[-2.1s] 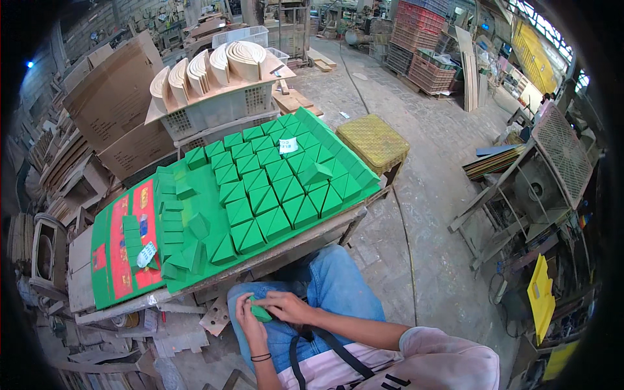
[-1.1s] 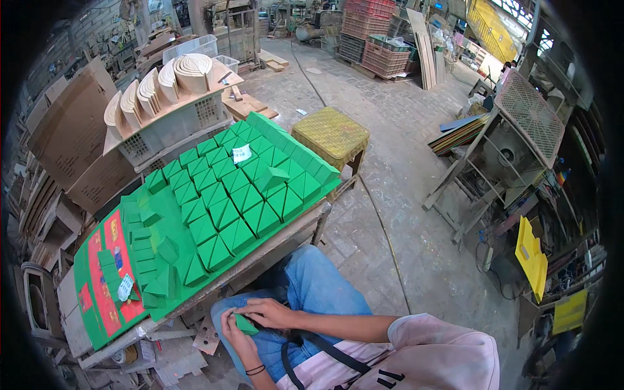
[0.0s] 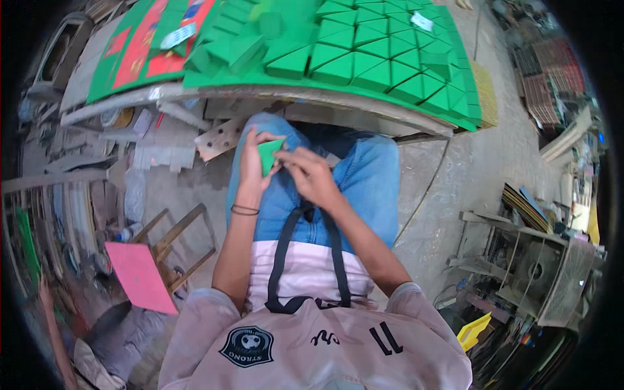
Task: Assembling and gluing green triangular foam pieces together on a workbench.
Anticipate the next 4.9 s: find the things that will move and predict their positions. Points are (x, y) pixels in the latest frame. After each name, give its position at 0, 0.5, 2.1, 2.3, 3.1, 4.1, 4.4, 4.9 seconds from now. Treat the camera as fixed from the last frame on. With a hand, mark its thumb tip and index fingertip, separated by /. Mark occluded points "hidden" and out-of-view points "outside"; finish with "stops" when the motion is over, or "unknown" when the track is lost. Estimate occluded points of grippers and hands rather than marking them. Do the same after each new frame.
green triangular block: (269, 154) (267, 154) (270, 156) (269, 155) (278, 159) (281, 160) (278, 153) (277, 162)
small flat scraper blade: (283, 159) (277, 168) (291, 144) (287, 153) (291, 144) (289, 146) (283, 162) (285, 149)
left hand: (252, 127)/(280, 140) (255, 126)/(280, 139) (261, 127)/(282, 139) (262, 128)/(283, 139) (263, 131)/(285, 138) (264, 129)/(286, 138) (263, 128)/(286, 139) (265, 125)/(293, 146)
right hand: (290, 163)/(280, 154) (290, 166)/(277, 158) (296, 158)/(286, 147) (295, 159)/(285, 149) (301, 154)/(291, 143) (295, 160)/(283, 149) (292, 164)/(280, 154) (295, 161)/(284, 149)

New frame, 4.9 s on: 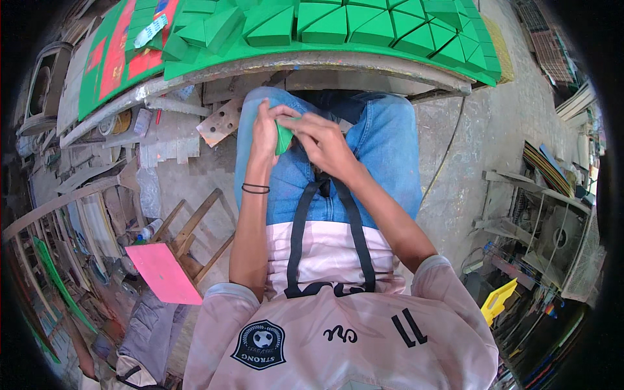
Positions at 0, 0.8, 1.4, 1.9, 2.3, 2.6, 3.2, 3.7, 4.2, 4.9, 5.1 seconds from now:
green triangular block: (283, 137) (280, 124) (274, 118) (295, 105) (308, 112) (310, 114) (319, 117) (300, 119) (300, 118) (293, 108) (290, 104)
small flat scraper blade: (288, 122) (287, 131) (299, 122) (326, 104) (337, 98) (335, 97) (339, 95) (318, 104) (315, 105) (303, 124) (305, 116)
left hand: (264, 100)/(297, 118) (262, 99)/(295, 113) (257, 97)/(286, 101) (276, 92)/(294, 89) (313, 111)/(316, 104) (312, 109)/(318, 108) (314, 116)/(322, 116) (297, 102)/(312, 110) (295, 100)/(311, 104) (284, 96)/(303, 95) (281, 93)/(300, 94)
right hand: (301, 133)/(287, 122) (299, 139)/(285, 129) (301, 130)/(295, 110) (308, 117)/(318, 86) (323, 107)/(328, 83) (319, 108)/(324, 83) (326, 102)/(331, 83) (319, 112)/(312, 97) (321, 115)/(310, 101) (310, 129)/(294, 120) (309, 126)/(295, 113)

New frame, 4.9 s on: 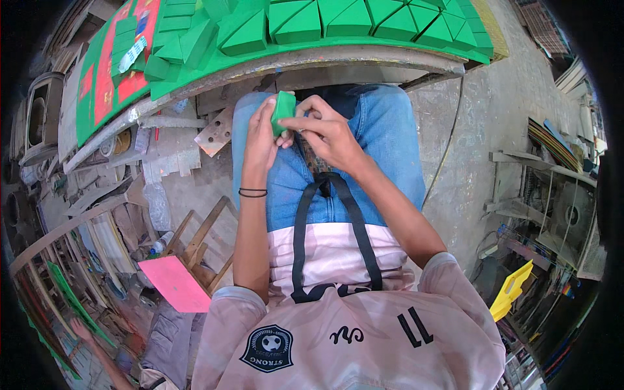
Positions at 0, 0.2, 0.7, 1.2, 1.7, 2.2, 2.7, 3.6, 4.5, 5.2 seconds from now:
green triangular block: (283, 111) (279, 108) (269, 110) (265, 111) (262, 111) (263, 112) (263, 111) (276, 125) (284, 125) (283, 123)
small flat scraper blade: (293, 127) (294, 118) (294, 116) (289, 119) (289, 122) (289, 123) (288, 123) (291, 109) (297, 108) (290, 125)
left hand: (271, 100)/(291, 97) (268, 98)/(288, 96) (261, 98)/(275, 105) (260, 102)/(270, 107) (264, 105)/(266, 106) (263, 105)/(265, 108) (263, 105)/(266, 108) (266, 104)/(287, 114) (273, 103)/(287, 120) (274, 102)/(288, 121)
right hand: (301, 131)/(283, 124) (299, 128)/(282, 117) (298, 122)/(285, 110) (299, 122)/(284, 110) (300, 127)/(285, 116) stops

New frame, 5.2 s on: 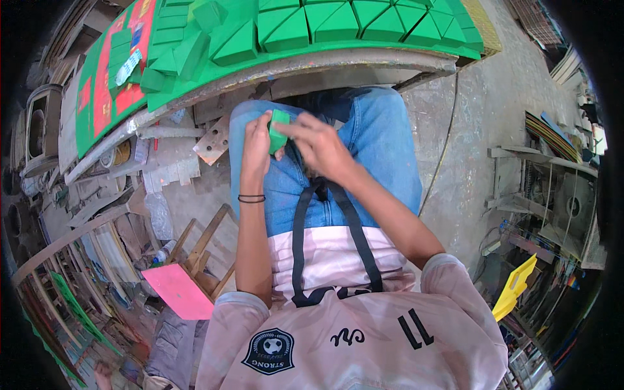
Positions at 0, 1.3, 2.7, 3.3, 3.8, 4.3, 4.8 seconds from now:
small flat scraper blade: (285, 132) (289, 108) (290, 123) (287, 129) stops
left hand: (269, 110)/(283, 127) (256, 112)/(272, 112) (257, 114)/(271, 109) (255, 116)/(267, 113) (253, 116)/(266, 112) (258, 113)/(267, 111) (258, 111)/(263, 113)
right hand: (298, 134)/(281, 123) (299, 122)/(290, 104) (292, 132)/(271, 120) (288, 136)/(269, 126) (290, 138)/(269, 127) (292, 132)/(274, 122) (290, 135)/(273, 120)

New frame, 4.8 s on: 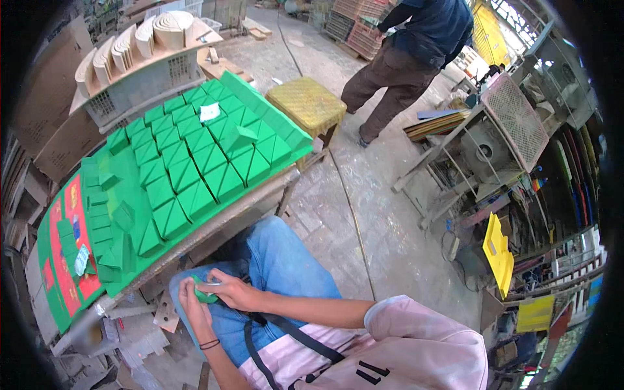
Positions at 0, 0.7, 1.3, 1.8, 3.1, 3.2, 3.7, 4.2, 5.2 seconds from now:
green triangular block: (203, 291) (200, 292) (195, 296) (203, 293) (216, 277) (218, 280) (218, 287) (185, 282) (164, 285)
small flat scraper blade: (211, 285) (214, 301) (217, 316) hidden (225, 261) (225, 262) (230, 257) (214, 289) hidden
left hand: (187, 279)/(191, 279) (181, 281)/(193, 280) (183, 287)/(189, 281) (187, 283)/(192, 276) (200, 282)/(203, 276) (210, 282)/(213, 276) (215, 288)/(209, 279) (194, 290)/(175, 271) (176, 294)/(152, 274)
right hand: (215, 289)/(197, 284) (218, 283)/(203, 281) (228, 316)/(206, 323) (220, 302)/(200, 303) (227, 278)/(222, 266) (229, 274)/(223, 265) (231, 280)/(231, 273) (221, 291)/(191, 271) (198, 286)/(164, 277)

